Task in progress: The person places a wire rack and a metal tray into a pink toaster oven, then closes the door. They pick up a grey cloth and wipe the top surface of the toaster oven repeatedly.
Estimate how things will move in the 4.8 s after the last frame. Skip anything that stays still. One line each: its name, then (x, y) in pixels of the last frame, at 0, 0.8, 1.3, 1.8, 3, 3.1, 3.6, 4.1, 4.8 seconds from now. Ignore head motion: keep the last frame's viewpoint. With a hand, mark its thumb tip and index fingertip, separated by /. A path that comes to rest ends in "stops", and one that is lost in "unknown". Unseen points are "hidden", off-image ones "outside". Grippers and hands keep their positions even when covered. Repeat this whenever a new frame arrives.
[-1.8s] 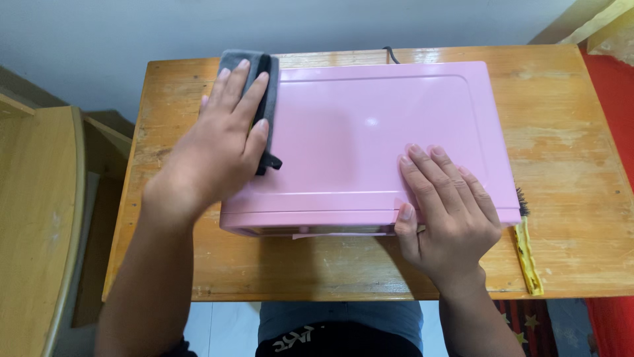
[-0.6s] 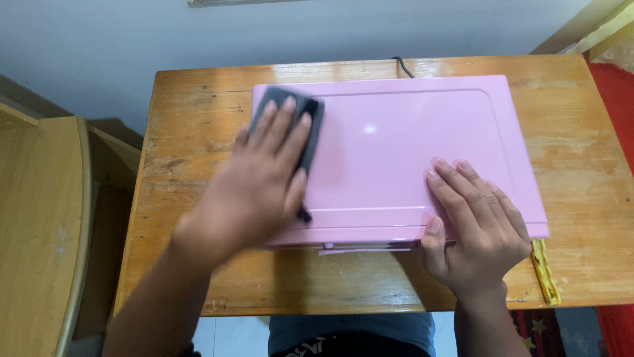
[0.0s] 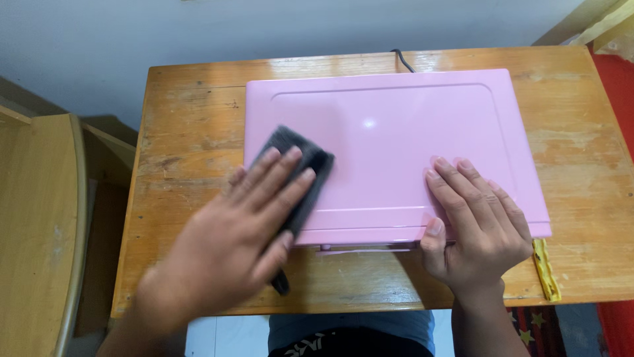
grey cloth: (279, 190) (251, 181) (243, 180) (249, 111) (391, 150) (388, 148) (330, 147) (273, 94) (265, 118)
left hand: (286, 223)/(298, 163) (256, 203)/(254, 144) (242, 195)/(236, 139) (262, 125)/(259, 76) (367, 179)/(419, 141) (362, 176)/(417, 139) (336, 185)/(363, 129) (279, 113)/(292, 63) (277, 151)/(292, 99)

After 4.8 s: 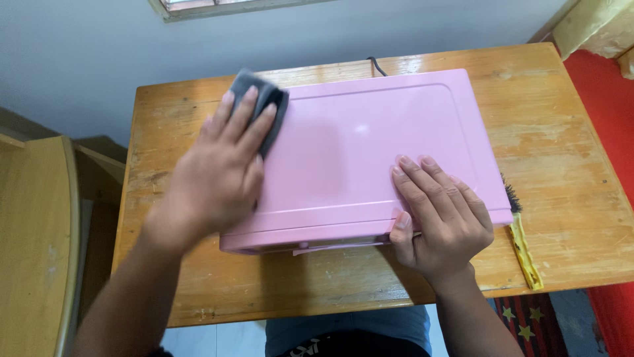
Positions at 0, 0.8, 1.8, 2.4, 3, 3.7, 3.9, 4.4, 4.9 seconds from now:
grey cloth: (248, 124) (312, 212) (328, 219) (361, 214) (373, 216) (373, 227) (447, 219) (410, 230) (387, 234)
left hand: (260, 154)/(272, 107) (321, 250)/(348, 237) (284, 254)/(241, 176) (278, 262)/(208, 205) (291, 258)/(217, 208) (276, 258)/(247, 206) (254, 257)/(249, 207) (288, 242)/(288, 210) (293, 243)/(294, 213)
right hand: (405, 206)/(397, 168) (415, 207)/(402, 178) (318, 256)/(288, 211) (316, 245)/(289, 198) (326, 249)/(309, 197) (330, 260)/(320, 212) (398, 233)/(388, 197) (368, 263)/(365, 217) (335, 251)/(343, 211)

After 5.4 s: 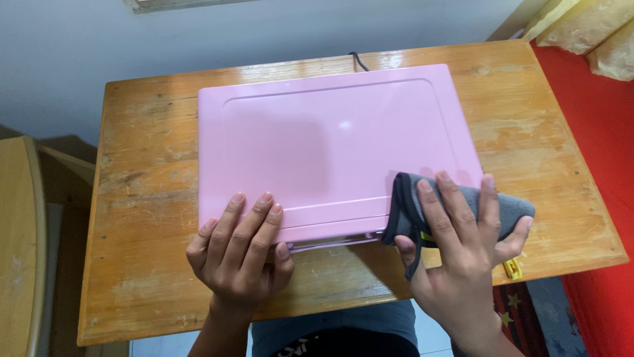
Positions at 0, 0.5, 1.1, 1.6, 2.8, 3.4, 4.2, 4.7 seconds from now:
grey cloth: (456, 213) (448, 193) (441, 152) (403, 82) (371, 211) (401, 204) (400, 214) (415, 262)
pink toaster oven: (339, 159) (339, 159) (339, 159) (339, 159) (327, 174) (332, 157) (324, 174) (320, 231)
left hand: (280, 238)/(277, 212) (318, 232)/(326, 214) (315, 236)/(325, 213) (323, 238)/(326, 212) (282, 260)/(276, 238) (303, 227)/(275, 209) (298, 228)/(278, 209) (290, 273)/(267, 252)
right hand: (401, 236)/(421, 188) (438, 216)/(455, 164) (432, 165)/(443, 117) (401, 91)/(402, 50) (330, 271)/(296, 198) (353, 227)/(340, 197) (361, 218)/(350, 203) (367, 271)/(352, 247)

